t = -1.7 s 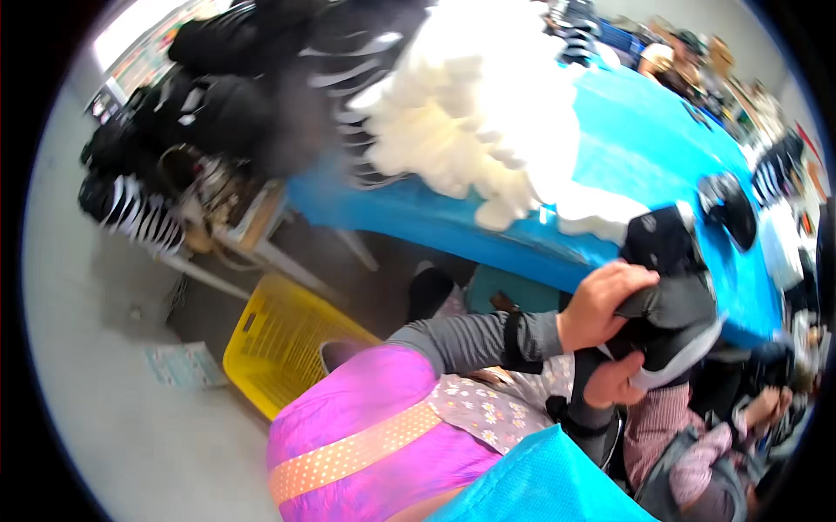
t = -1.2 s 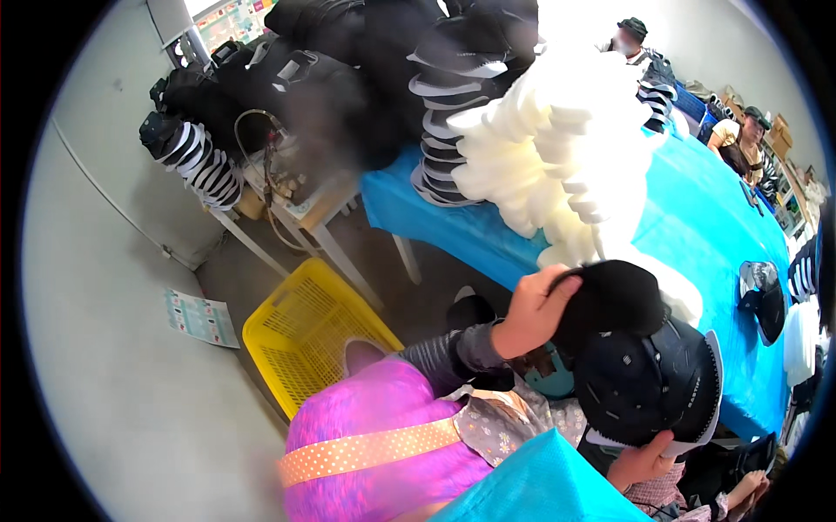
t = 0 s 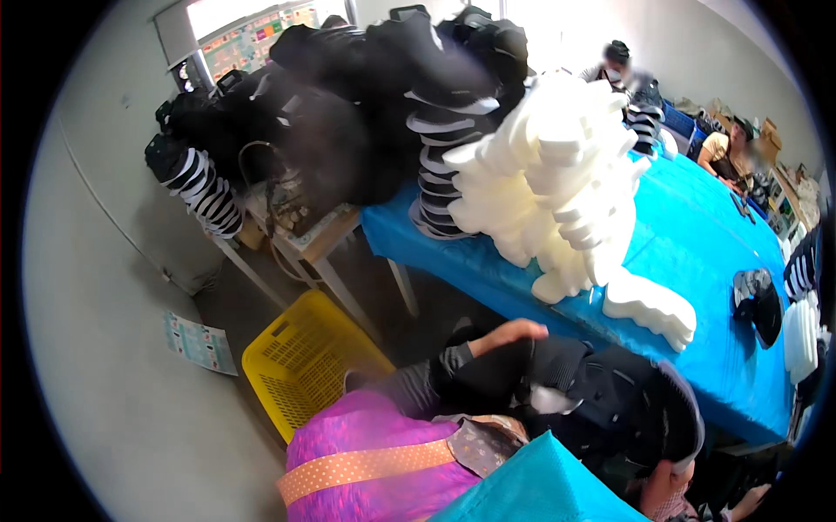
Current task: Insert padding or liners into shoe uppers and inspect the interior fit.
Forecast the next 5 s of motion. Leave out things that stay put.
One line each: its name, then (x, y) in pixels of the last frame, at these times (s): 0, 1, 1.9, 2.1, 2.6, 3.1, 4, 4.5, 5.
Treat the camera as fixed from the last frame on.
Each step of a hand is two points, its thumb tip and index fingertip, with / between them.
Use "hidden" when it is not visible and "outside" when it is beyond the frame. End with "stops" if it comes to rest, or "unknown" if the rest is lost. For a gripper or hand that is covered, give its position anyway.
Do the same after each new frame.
black shoe upper: (604, 398) (632, 421) (637, 412) (589, 424) (582, 432) (604, 444) (563, 366) (555, 374) (550, 374)
left hand: (526, 349)/(546, 337) (576, 369)/(568, 368) (551, 416)/(584, 425) (543, 443)/(569, 457) (521, 456)/(555, 461) (550, 472)/(583, 470) (532, 383)/(540, 378) (531, 379)/(543, 365) (548, 363)/(549, 355)
right hand: (669, 450)/(680, 443) (700, 418)/(695, 397) (631, 437)/(632, 426) (612, 452)/(626, 443) (590, 460)/(596, 446) (586, 468)/(584, 439) (558, 401)/(561, 380) (558, 390)/(565, 375) (555, 369)/(555, 379)

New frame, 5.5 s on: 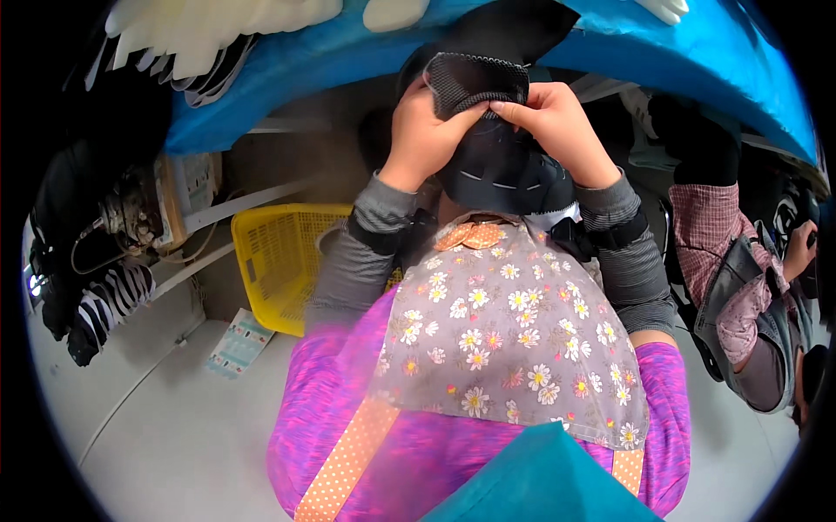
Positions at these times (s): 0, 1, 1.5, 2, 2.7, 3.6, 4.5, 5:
left hand: (484, 106)/(477, 87) (484, 111)/(479, 91) (485, 115)/(481, 95) (483, 111)/(480, 96) (497, 105)/(493, 96) (499, 106)/(485, 90) stops
right hand: (494, 106)/(504, 118) (488, 106)/(508, 124) (491, 112)/(509, 130) (491, 105)/(510, 121) (503, 99)/(512, 122) stops

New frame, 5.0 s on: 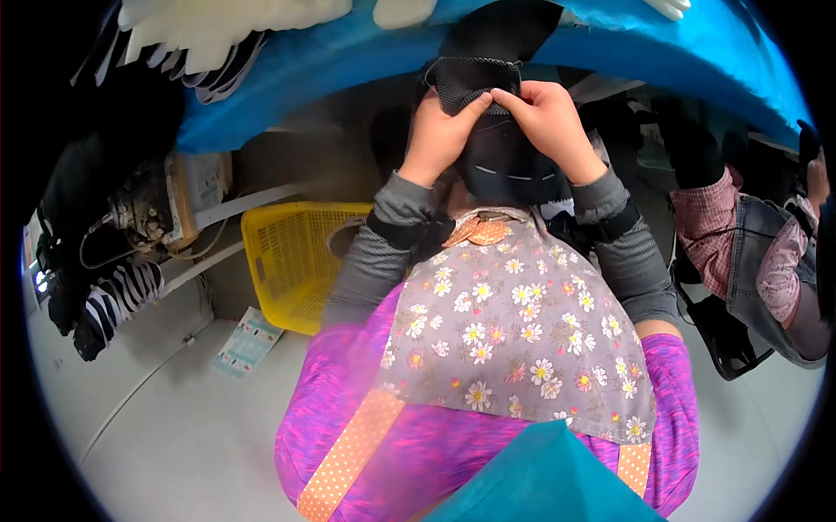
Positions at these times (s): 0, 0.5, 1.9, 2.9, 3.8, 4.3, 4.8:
black shoe upper: (496, 107) (496, 108) (518, 127) (489, 132) (493, 138) (504, 120) (500, 123)
left hand: (487, 100)/(484, 89) (485, 98)/(485, 90) (486, 114)/(481, 120) (426, 122)/(423, 129) (450, 138)/(408, 160) (468, 72)/(422, 97) (431, 93)/(429, 104)
right hand: (494, 93)/(519, 113) (493, 94)/(516, 111) (552, 196)/(553, 210) (536, 162)/(515, 142) (538, 180)/(513, 153) (545, 152)/(523, 135) (539, 159)/(518, 139)

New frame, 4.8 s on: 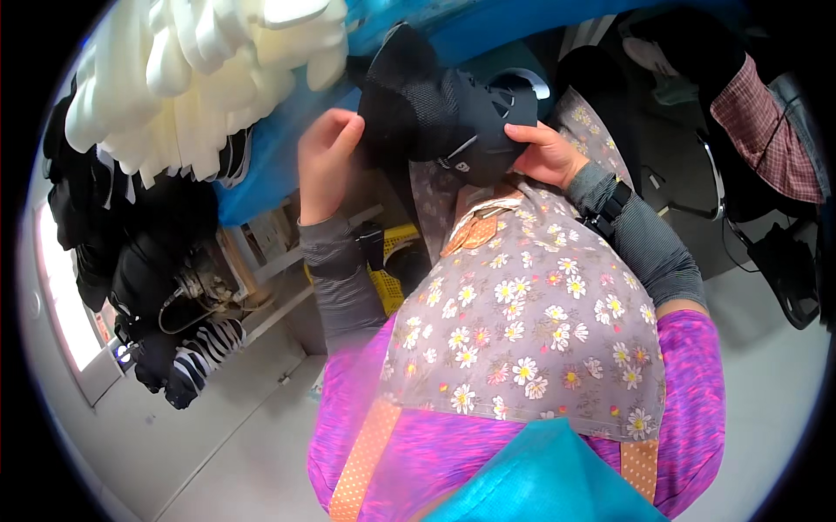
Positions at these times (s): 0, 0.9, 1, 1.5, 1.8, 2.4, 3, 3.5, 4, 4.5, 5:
black shoe upper: (444, 110) (469, 113) stops
left hand: (356, 117)/(361, 126) (415, 47)/(405, 64) (419, 57)/(413, 66) (434, 67)/(427, 72) (431, 62)/(415, 76) (429, 47)/(413, 50) (437, 83)/(434, 76) (426, 84)/(418, 79) (447, 86)/(441, 77) (433, 86)/(425, 79) (453, 86)/(444, 77)
right hand: (508, 126)/(485, 115) (525, 124)/(493, 115) (526, 118)/(493, 110) (507, 145)/(474, 131) (504, 159)/(480, 137) (502, 155)/(472, 138) (504, 152)/(483, 134) (501, 149)/(475, 130) (501, 154)/(474, 133) (504, 151)/(477, 136) (504, 145)/(476, 131)

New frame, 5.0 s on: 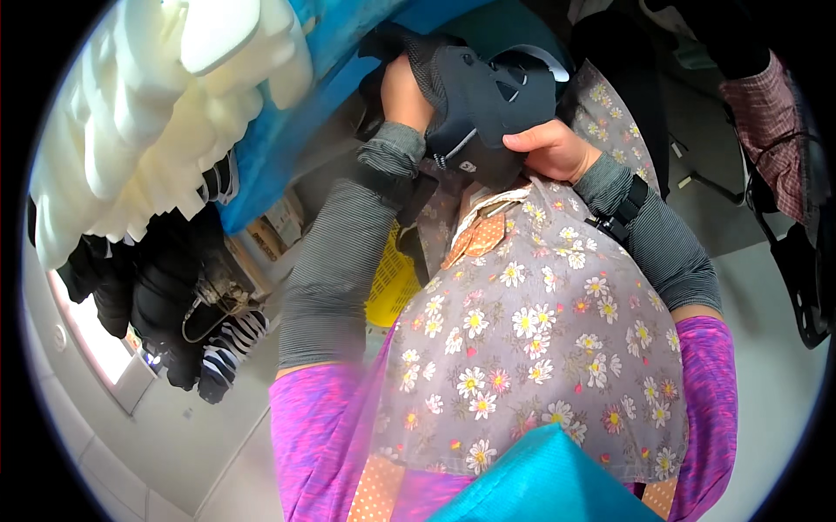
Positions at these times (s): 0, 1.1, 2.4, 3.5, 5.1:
left hand: (446, 66)/(435, 56) (445, 61)/(437, 57) (428, 68)/(427, 69) (415, 59)/(415, 63) (403, 52)/(402, 67)
right hand: (508, 137)/(476, 120) (515, 119)/(484, 116) (511, 142)/(482, 113) (498, 144)/(481, 127) (505, 118)/(481, 110)

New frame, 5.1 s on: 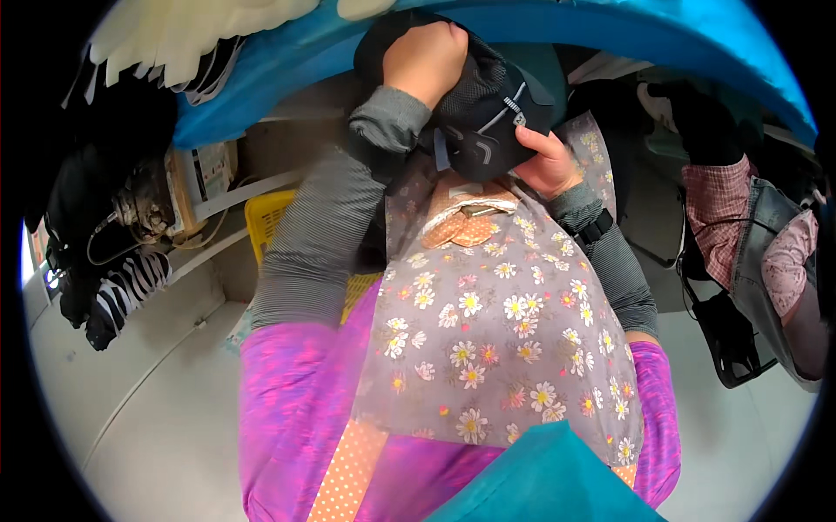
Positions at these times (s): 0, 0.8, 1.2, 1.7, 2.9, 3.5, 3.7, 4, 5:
black shoe upper: (478, 104) (489, 110) (489, 109) (490, 107) (490, 112) (494, 114) (492, 113) (491, 108) (488, 104)
left hand: (457, 34)/(444, 46) (467, 40)/(454, 53) (478, 36)/(471, 49) (469, 31)/(461, 48) (472, 29)/(472, 44) (465, 31)/(464, 47) (473, 30)/(474, 43) (465, 28)/(465, 45) (447, 31)/(453, 45)
right hand: (517, 125)/(496, 112) (518, 143)/(495, 124) (517, 146)/(492, 128) (526, 139)/(501, 124) (528, 139)/(501, 125) (526, 143)/(502, 122) (525, 145)/(500, 126) (528, 142)/(501, 123) (545, 136)/(504, 120)

